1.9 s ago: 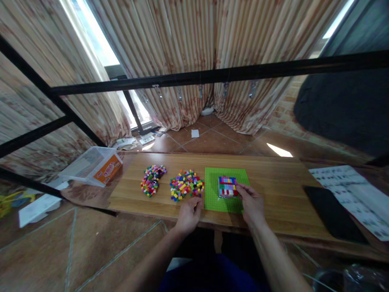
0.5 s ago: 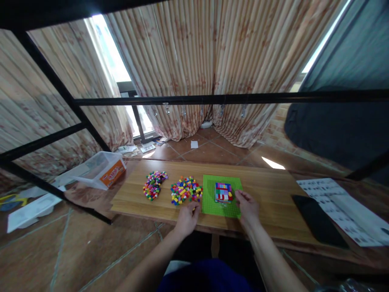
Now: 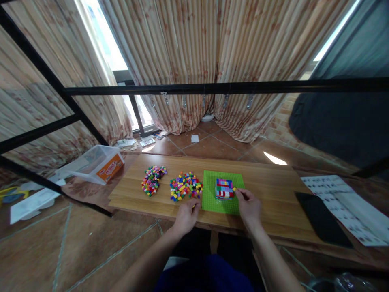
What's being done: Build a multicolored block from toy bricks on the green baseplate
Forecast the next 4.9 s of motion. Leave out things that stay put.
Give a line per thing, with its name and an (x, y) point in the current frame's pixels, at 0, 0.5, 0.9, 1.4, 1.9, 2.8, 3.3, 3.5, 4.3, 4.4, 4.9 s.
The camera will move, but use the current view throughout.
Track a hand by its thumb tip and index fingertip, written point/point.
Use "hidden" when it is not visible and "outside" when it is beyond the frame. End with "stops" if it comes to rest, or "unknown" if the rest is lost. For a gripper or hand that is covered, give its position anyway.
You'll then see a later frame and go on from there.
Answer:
left hand: (199, 204)/(202, 208) (200, 204)/(203, 208) (200, 204)/(203, 208) (200, 205)/(202, 208) (200, 204)/(202, 208) (200, 204)/(202, 209) (200, 204)/(202, 208) (200, 205)/(203, 208) (215, 179)/(219, 179) (215, 179)/(220, 179) (216, 181)/(221, 182)
right hand: (236, 189)/(235, 191) (236, 190)/(234, 189) (233, 189)/(234, 188) (233, 187)/(233, 187) (233, 188)/(233, 187) (234, 188)/(232, 189) (232, 185)/(232, 183) (230, 183)/(231, 181) (226, 181)/(227, 177) (227, 181)/(227, 177) (241, 187)/(236, 184)

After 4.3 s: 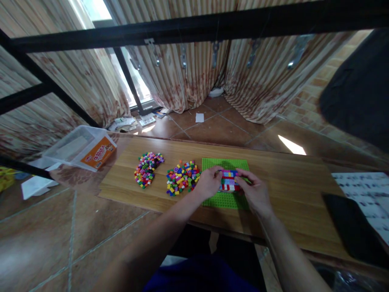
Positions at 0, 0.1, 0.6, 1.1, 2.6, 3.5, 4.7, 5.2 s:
green baseplate with multicolored brick block: (226, 183) (226, 183) (230, 189) (232, 190) (232, 190) (232, 187) (230, 186) (231, 193)
yellow toy brick: hidden hidden (240, 188) (213, 214) (244, 190) (242, 188) (241, 189) (240, 191)
left hand: (220, 172)/(226, 172) (221, 172)/(226, 172) (222, 175)/(227, 177) (200, 193)/(221, 205) (223, 190)/(220, 175) (238, 187)/(231, 171) (239, 187)/(230, 170) (181, 199)/(183, 187)
right hand: (235, 176)/(235, 170) (235, 177)/(235, 170) (254, 186)/(246, 179) (223, 222)/(218, 212) (248, 194)/(244, 191) (244, 192)/(242, 188) (247, 190)/(243, 190) (250, 223)/(246, 221)

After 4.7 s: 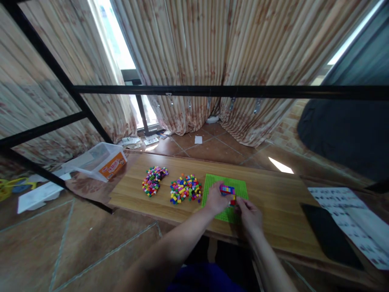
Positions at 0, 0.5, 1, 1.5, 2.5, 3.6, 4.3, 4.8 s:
left hand: (233, 197)/(225, 183) (184, 206)/(186, 196) (192, 204)/(179, 184) (203, 198)/(200, 182) (192, 194)/(191, 184) (169, 189)/(170, 181) (170, 188)/(173, 184) (170, 188)/(173, 185)
right hand: (238, 198)/(236, 200) (243, 227)/(240, 228) (217, 238)/(216, 238) (217, 238)/(214, 236) (216, 238)/(214, 236) (205, 232)/(204, 232) (192, 199)/(191, 198) (190, 201)/(191, 199)

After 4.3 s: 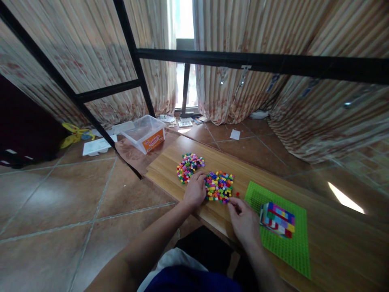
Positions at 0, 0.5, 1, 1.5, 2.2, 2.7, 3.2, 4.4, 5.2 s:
right hand: (230, 203)/(227, 201) (226, 203)/(226, 201) (227, 204)/(225, 202) (227, 196)/(225, 195) (229, 204)/(225, 201) (293, 245)/(288, 238) (297, 231)/(290, 231) (293, 227)/(290, 222) (248, 230)/(243, 224)

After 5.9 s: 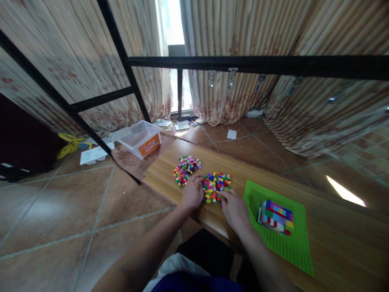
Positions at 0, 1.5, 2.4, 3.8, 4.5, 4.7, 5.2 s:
lime green toy brick: hidden (277, 241) (285, 227) (287, 225) (286, 225) (285, 226) (289, 228)
right hand: (223, 198)/(216, 195) (279, 244)/(279, 239) (286, 231)/(288, 231) (298, 228)/(292, 225) (294, 224)/(292, 222) (299, 226)/(294, 224) (244, 227)/(238, 222)

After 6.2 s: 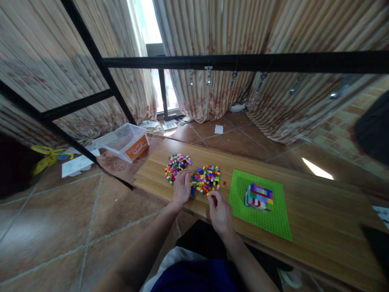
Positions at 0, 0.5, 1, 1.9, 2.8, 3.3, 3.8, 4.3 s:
yellow toy brick: (208, 195) (215, 199) (215, 200) (273, 208) hidden hidden hidden hidden
left hand: (188, 174)/(193, 173) (198, 194)/(200, 187) (199, 192)/(202, 188) (209, 196)/(212, 195) (251, 213)/(256, 203) (263, 218)/(270, 206) (262, 219)/(270, 205) (233, 210)/(240, 200)
right hand: (210, 196)/(207, 196) (217, 201)/(215, 197) (216, 202)/(213, 199) (273, 211)/(271, 206) (267, 209)/(269, 203) (277, 205)/(272, 202) (267, 200)/(268, 200) (287, 210)/(283, 209)

